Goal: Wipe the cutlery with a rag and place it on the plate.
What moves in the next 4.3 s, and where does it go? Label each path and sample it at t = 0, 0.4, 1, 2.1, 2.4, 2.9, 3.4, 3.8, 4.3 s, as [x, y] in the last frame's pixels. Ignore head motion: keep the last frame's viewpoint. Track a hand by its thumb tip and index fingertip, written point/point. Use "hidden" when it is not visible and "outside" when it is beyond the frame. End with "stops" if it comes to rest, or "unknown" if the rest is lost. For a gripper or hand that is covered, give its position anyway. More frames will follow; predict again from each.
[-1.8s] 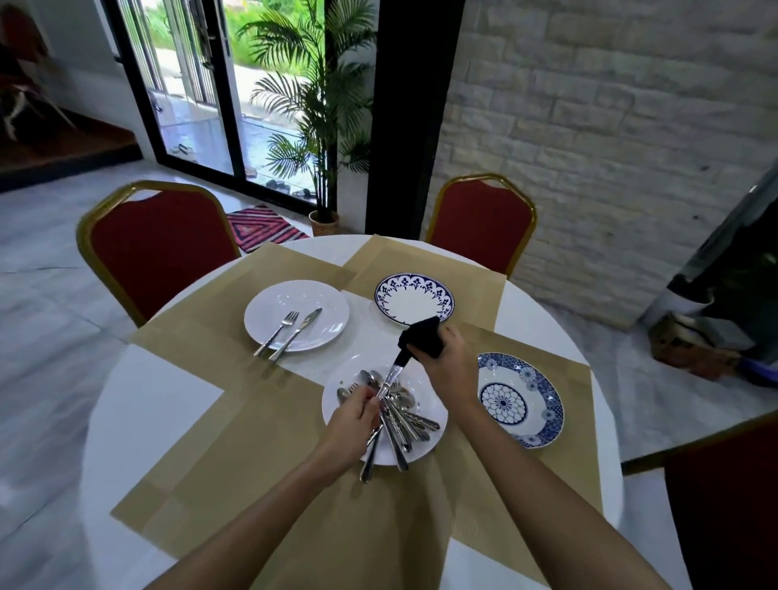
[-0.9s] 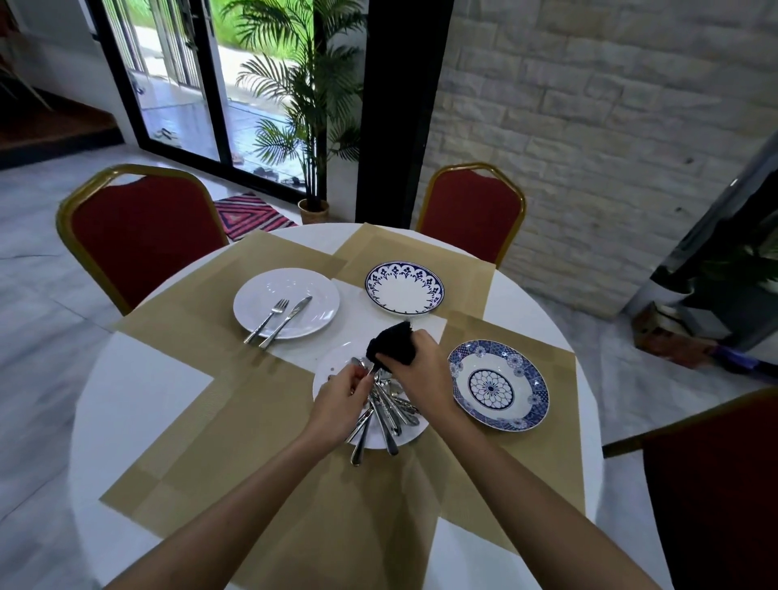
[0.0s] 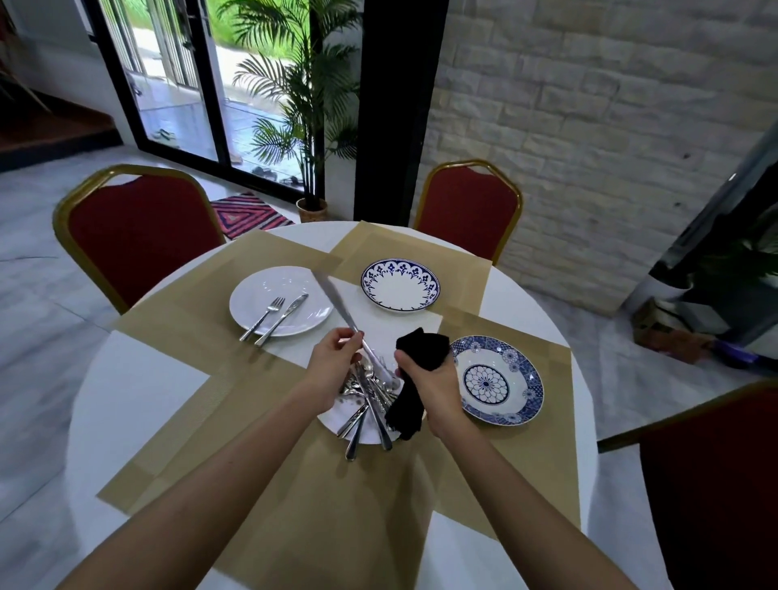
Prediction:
black rag: [416, 369] [417, 368] [443, 336] [446, 340] [441, 341] [425, 350] [415, 369] [407, 384] [407, 369]
silver table knife: [354, 328] [352, 322] [354, 329] [363, 328] [364, 335] [350, 335] [352, 329] [316, 313] [285, 309]
left hand: [361, 332]/[361, 337] [362, 324]/[363, 329] [343, 323]/[349, 325] [352, 326]/[363, 329] [352, 333]/[360, 334] [345, 332]/[354, 331] [370, 336]/[364, 336] [310, 327]/[320, 321] [280, 320]/[282, 326]
right hand: [392, 352]/[417, 344] [394, 362]/[404, 345] [420, 334]/[437, 324] [426, 336]/[435, 323] [417, 345]/[429, 328] [408, 333]/[422, 332] [404, 346]/[411, 340] [383, 365]/[394, 360] [405, 360]/[400, 345]

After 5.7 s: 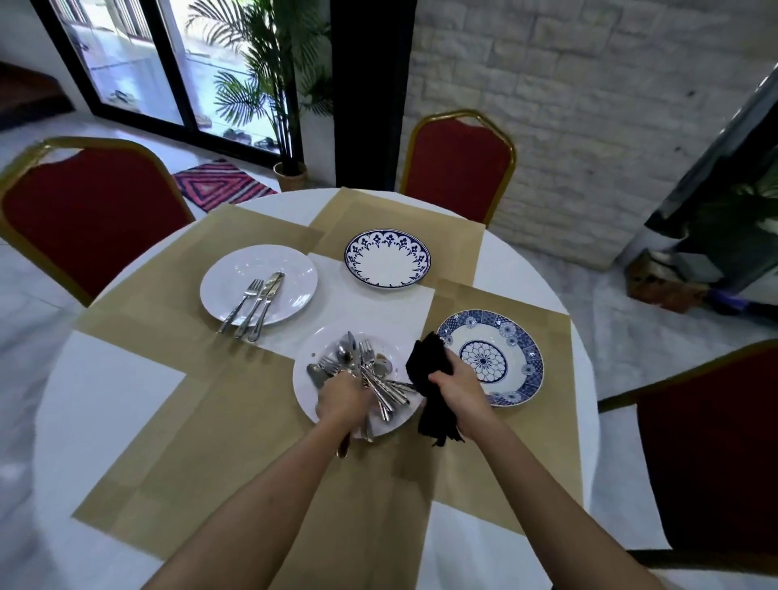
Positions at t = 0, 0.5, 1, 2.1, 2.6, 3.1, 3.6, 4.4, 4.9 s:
black rag: [430, 381] [398, 336] [391, 331] [419, 334] [430, 385] [412, 383] [394, 352] [408, 339] [428, 367]
silver table knife: [359, 389] [356, 363] [362, 372] [379, 371] [360, 366] [342, 345] [366, 388] [383, 369] [378, 381]
left hand: [367, 388]/[358, 392] [343, 377]/[346, 387] [362, 368]/[371, 387] [361, 379]/[372, 394] [337, 342]/[324, 339] [345, 346]/[352, 342] [377, 378]/[379, 396] [377, 364]/[390, 382] [368, 373]/[370, 394]
right hand: [433, 379]/[431, 347] [417, 357]/[389, 314] [425, 348]/[386, 321] [436, 361]/[407, 322] [412, 390]/[414, 381] [397, 368]/[396, 366] [418, 365]/[388, 347] [434, 364]/[399, 328] [424, 373]/[419, 356]

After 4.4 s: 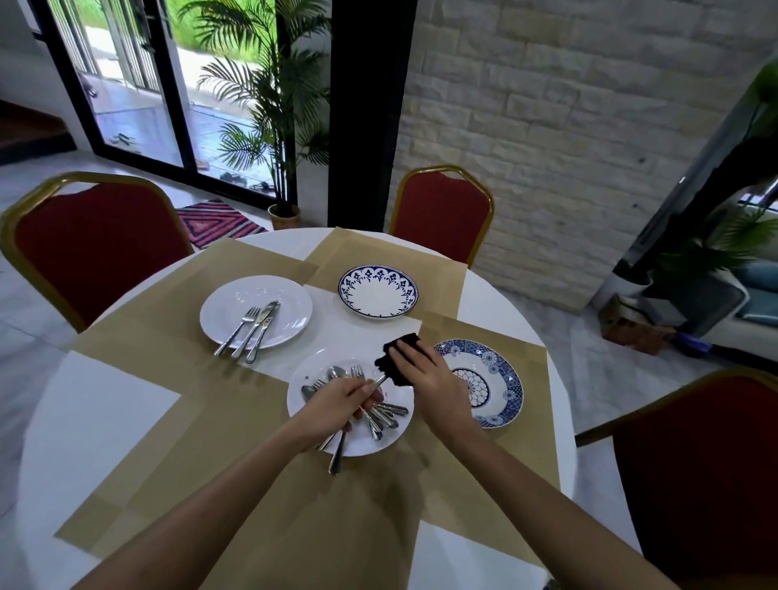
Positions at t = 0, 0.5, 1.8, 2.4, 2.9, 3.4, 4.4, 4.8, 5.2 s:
black rag: [399, 359] [417, 386] [368, 385] [384, 402] [392, 389] [394, 393] [384, 358] [375, 348] [386, 341]
silver table knife: [376, 384] [371, 397] [260, 323] [265, 320] [264, 328] stops
silver spoon: hidden hidden hidden hidden hidden [336, 396] [341, 375] [351, 364] [359, 365]
left hand: [370, 379]/[382, 397] [361, 389]/[363, 410] [258, 339]/[259, 341] [256, 332]/[252, 329] [325, 356]/[317, 362] [367, 402]/[342, 396] [332, 379]/[330, 386] [339, 366]/[357, 378] [348, 367]/[367, 378]
right hand: [422, 383]/[391, 348] [413, 392]/[408, 376] [389, 389]/[370, 371] [404, 404]/[386, 392] [405, 408]/[397, 378] [409, 415]/[398, 385] [400, 376]/[386, 349] [392, 390]/[374, 347] [409, 380]/[384, 344]

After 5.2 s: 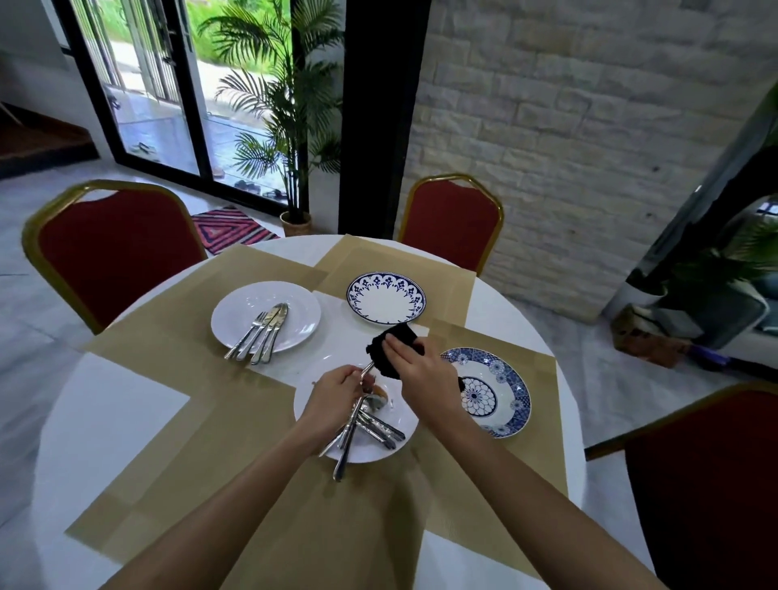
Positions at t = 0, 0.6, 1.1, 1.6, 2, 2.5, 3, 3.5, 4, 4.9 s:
black rag: [393, 348] [424, 352] [386, 351] [414, 384] [412, 379] [430, 373] [391, 376] [406, 362] [393, 365] [381, 381]
silver spoon: [366, 371] [366, 373] [364, 377] [344, 384] [339, 360] [340, 375] [374, 381] [374, 383] [367, 385] [332, 381]
left hand: [355, 373]/[373, 384] [345, 371]/[361, 393] [360, 378]/[370, 385] [338, 387]/[346, 392] [327, 354]/[326, 363] [351, 378]/[356, 384] [368, 398]/[367, 391] [352, 374]/[373, 398] [357, 385]/[376, 399] [351, 376]/[356, 376]
right hand: [415, 387]/[390, 351] [443, 368]/[425, 337] [407, 370]/[386, 333] [392, 374]/[390, 356] [388, 360]/[393, 361] [432, 366]/[428, 346] [411, 387]/[381, 371] [425, 377]/[401, 351] [417, 393]/[389, 356] [409, 390]/[399, 384]

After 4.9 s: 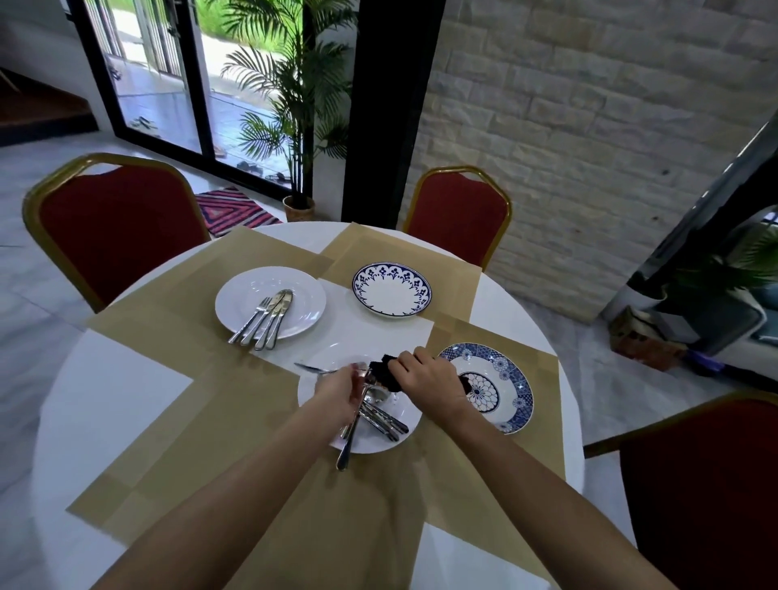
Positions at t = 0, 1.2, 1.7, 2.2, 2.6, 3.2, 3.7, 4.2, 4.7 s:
black rag: [388, 373] [394, 387] [409, 403] [405, 402] [394, 365] [400, 356] [440, 338] [410, 364] [444, 397]
silver spoon: [339, 371] [287, 321] stops
silver spoon: hidden [330, 396] [331, 393] [325, 387] [367, 387] [370, 377] [373, 380] [373, 383] [366, 389]
left hand: [358, 367]/[363, 367] [286, 320]/[277, 317] [334, 393]/[328, 374] [329, 387]/[334, 393] [361, 391]/[369, 402] [356, 383]/[368, 395] [358, 379]/[372, 405] [360, 383]/[366, 401] [356, 386]/[347, 399]
right hand: [415, 383]/[406, 377] [421, 390]/[405, 373] [427, 419]/[405, 385] [418, 413]/[409, 385] [415, 381]/[394, 341] [428, 372]/[398, 333] [457, 355]/[439, 313] [429, 383]/[404, 342] [410, 383]/[406, 380]

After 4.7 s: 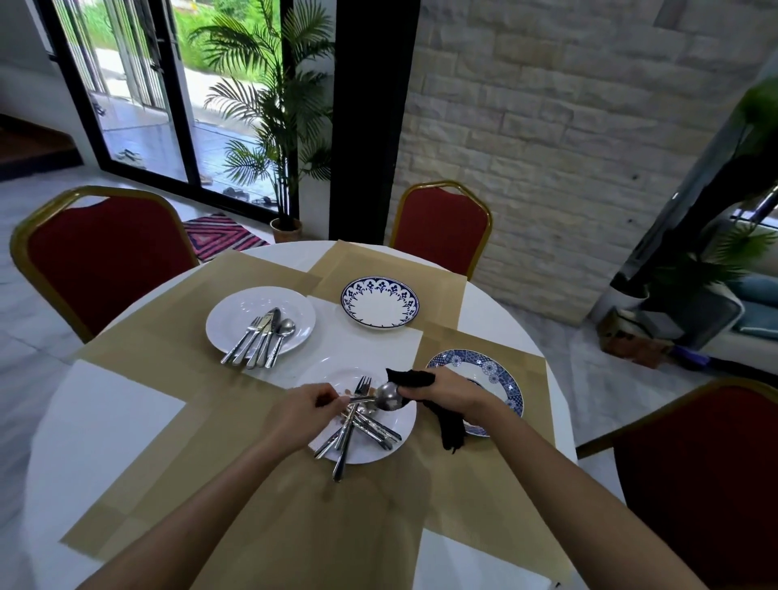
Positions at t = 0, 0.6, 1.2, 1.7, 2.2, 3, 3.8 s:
black rag: [433, 400] [423, 404] [416, 356] [428, 357] [403, 379] [412, 400] [399, 418]
silver spoon: [357, 398] [332, 364] [383, 386] [384, 389] [377, 398] [358, 381] [273, 347]
left hand: [347, 396]/[339, 409] [348, 378]/[354, 380] [374, 400]/[384, 405] [363, 398]/[377, 410] [367, 397]/[382, 401] [364, 384]/[369, 380] [273, 357]/[276, 361]
right hand: [399, 388]/[396, 386] [400, 385]/[401, 391] [425, 371]/[406, 339] [439, 371]/[421, 340] [413, 398]/[396, 357] [398, 407]/[406, 403] [399, 437]/[410, 394]

